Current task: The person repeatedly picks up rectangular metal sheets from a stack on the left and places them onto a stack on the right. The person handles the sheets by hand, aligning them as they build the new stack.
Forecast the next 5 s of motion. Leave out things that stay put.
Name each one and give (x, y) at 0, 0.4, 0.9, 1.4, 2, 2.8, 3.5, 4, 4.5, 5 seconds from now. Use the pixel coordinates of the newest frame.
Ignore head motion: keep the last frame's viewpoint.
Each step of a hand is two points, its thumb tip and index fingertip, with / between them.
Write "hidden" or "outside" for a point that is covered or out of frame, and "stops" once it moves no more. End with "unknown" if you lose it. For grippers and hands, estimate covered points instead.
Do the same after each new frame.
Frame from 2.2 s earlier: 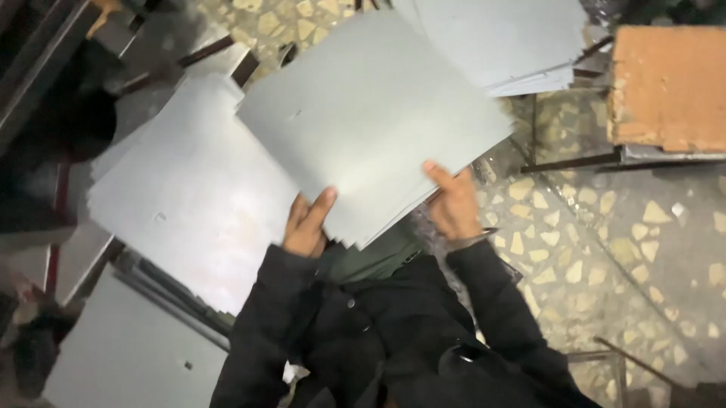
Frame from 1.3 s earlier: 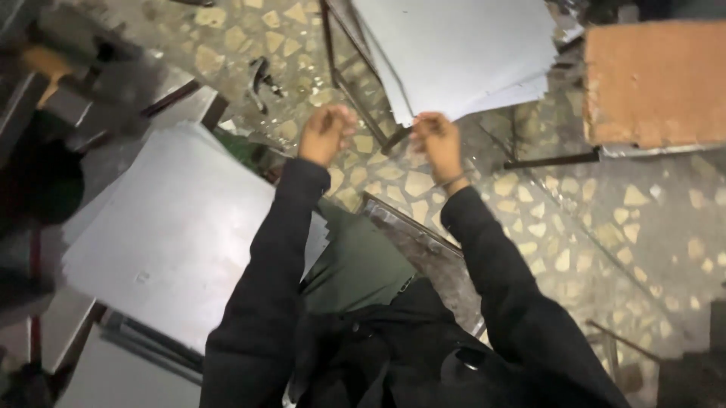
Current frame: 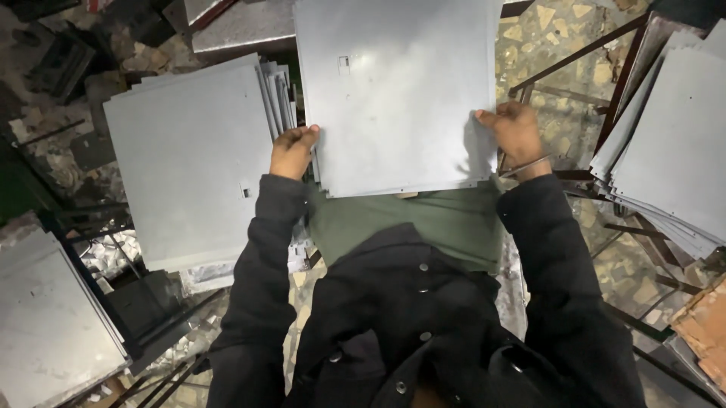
bunch of grey metal sheets: (399, 91) (397, 117) (393, 125) (405, 139) (587, 168) (695, 155) stops
bunch of grey metal sheets: hidden hidden hidden hidden (329, 88) (329, 88) (370, 138) (392, 121) stops
left hand: (317, 128)/(309, 132) (322, 143)/(301, 149) (317, 153)/(305, 163) (325, 165)/(317, 168) (511, 158)/(484, 133) (454, 147)/(461, 137) (281, 173)/(273, 168) (305, 170)/(297, 166) (313, 181)/(295, 176) (311, 188)/(293, 187)
right hand: (475, 114)/(493, 112) (490, 130)/(502, 131) (589, 173)/(554, 172) (451, 202)/(444, 196) (588, 239)/(604, 225) (562, 245)/(567, 242) (456, 167)/(461, 160) (470, 157)/(471, 155) (469, 145)/(474, 161) (477, 151)/(481, 172)

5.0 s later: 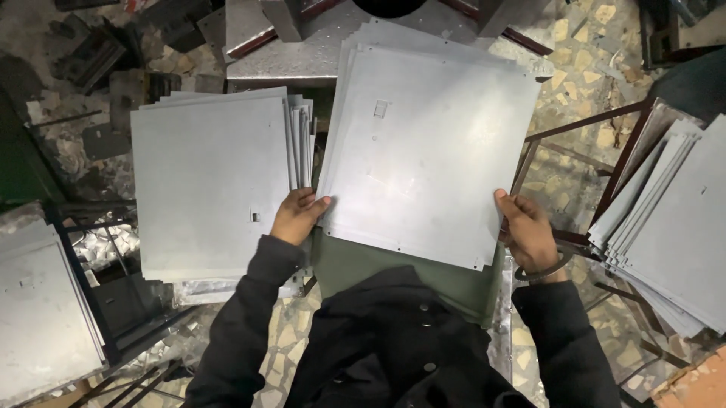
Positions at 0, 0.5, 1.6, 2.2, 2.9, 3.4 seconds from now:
bunch of grey metal sheets: (425, 150) (423, 162) (434, 176) (438, 164) (721, 278) (670, 239)
left hand: (332, 196)/(311, 191) (326, 190)/(316, 199) (347, 216)/(332, 223) (368, 136)/(346, 128) (676, 180)/(623, 138) (650, 178)/(639, 164)
right hand: (499, 189)/(498, 210) (505, 197)/(503, 209) (467, 246)/(469, 231) (469, 236)/(476, 225) (702, 380)/outside (636, 330)/(634, 320)

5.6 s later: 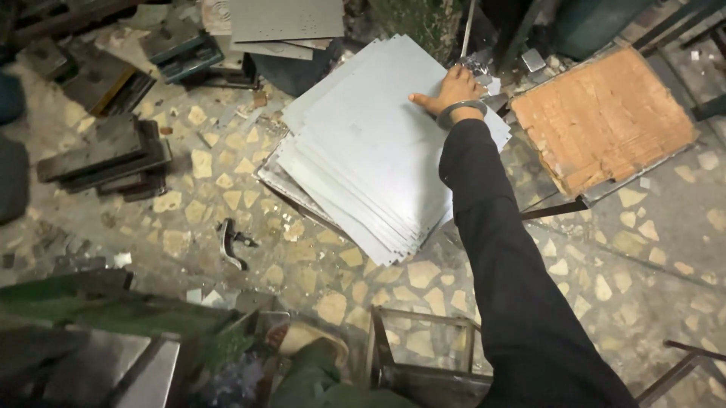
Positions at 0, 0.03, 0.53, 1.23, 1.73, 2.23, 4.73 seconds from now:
bunch of grey metal sheets: (380, 136) (379, 139) (392, 118) (435, 180) (435, 180) (435, 180) hidden
right hand: (411, 101)/(458, 70) (411, 103)/(459, 73) (418, 89)/(464, 60) (281, 295)/(279, 276) (276, 398)/(278, 372) (265, 405)/(264, 372) (654, 233)/(629, 206)

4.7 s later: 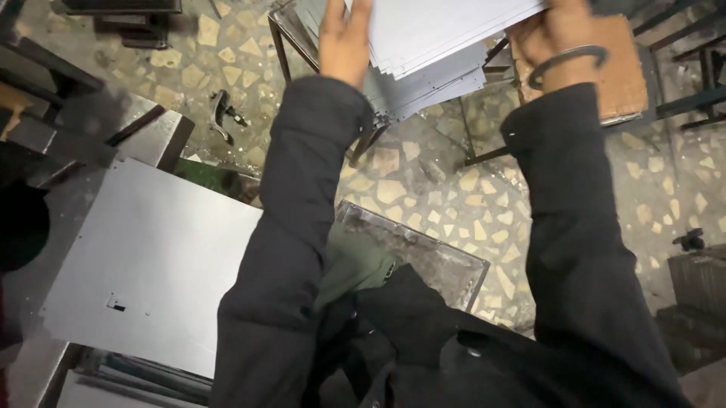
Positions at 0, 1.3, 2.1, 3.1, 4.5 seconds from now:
bunch of grey metal sheets: (448, 17) (312, 75) (312, 75) (312, 75) hidden
bunch of grey metal sheets: (153, 266) (172, 249) (154, 235) (207, 235) outside
left hand: (358, 8)/(358, 1) (180, 314)/(182, 317) (170, 307)/(143, 330) (227, 308)/(228, 309) (258, 194)/(253, 185)
right hand: outside (269, 175)/(265, 172) (254, 187)/(241, 166) (277, 230)/(269, 227) (370, 139)/(369, 138)

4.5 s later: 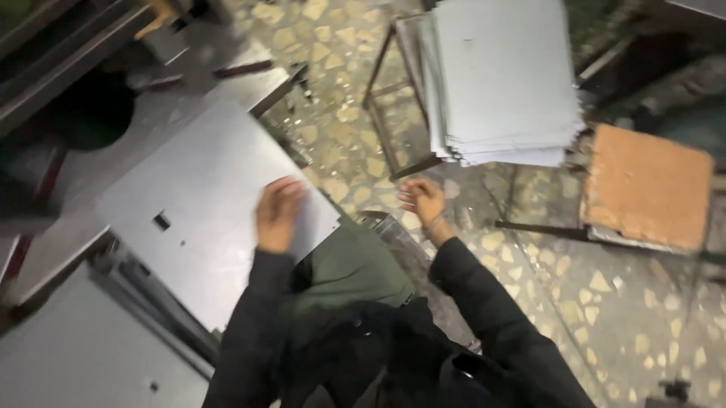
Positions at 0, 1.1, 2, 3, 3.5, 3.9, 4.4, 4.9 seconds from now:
grey metal sheet with cutout: (216, 210) (247, 202) (164, 321) stops
grey metal sheet with cutout: (85, 357) (182, 368) (116, 224) (103, 156) (95, 157) (91, 163) (151, 248) (102, 194)
left hand: (290, 192)/(290, 181) outside (98, 344)/(113, 334) (11, 271)/(60, 241) (196, 222)/(172, 195) (123, 216)/(152, 195) (34, 337)/(43, 298) (86, 293)/(80, 273)
right hand: (410, 181)/(410, 179) (321, 158)/(328, 143) (231, 293)/(225, 293) (174, 187)/(174, 192) (183, 177)/(188, 178) (194, 187)/(191, 193) (302, 179)/(294, 216) (205, 228)/(205, 227)

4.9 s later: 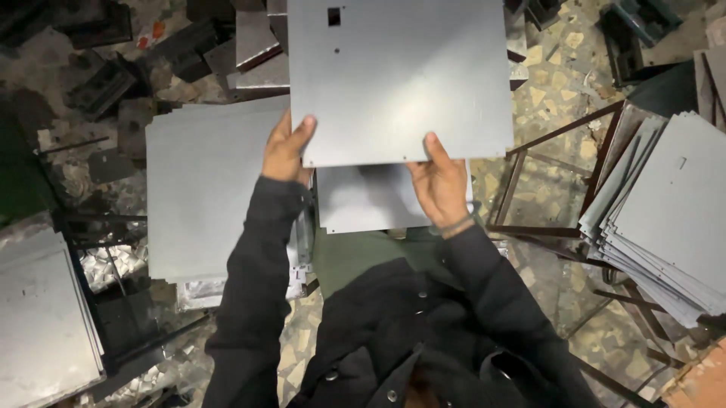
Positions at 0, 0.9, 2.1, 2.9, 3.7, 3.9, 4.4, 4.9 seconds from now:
grey metal sheet with cutout: (399, 66) (394, 50) (394, 44) (399, 47) (395, 174) stops
grey metal sheet with cutout: (216, 193) (216, 193) (187, 280) (191, 277) (403, 65) (398, 42) (404, 32) (403, 32)
left hand: (311, 120)/(297, 105) (296, 79)/(293, 77) (186, 353)/(198, 370) (176, 354)/(195, 361) (317, 93)/(311, 98) (303, 67)/(291, 76) (281, 61)/(288, 73) (373, 150)/(364, 115)
right hand: (434, 141)/(432, 140) (425, 100)/(421, 103) (428, 100)/(421, 100) (423, 112)/(419, 121) (427, 129)/(431, 115) (424, 92)/(416, 88) (430, 86)/(422, 82) (426, 86)/(427, 85)

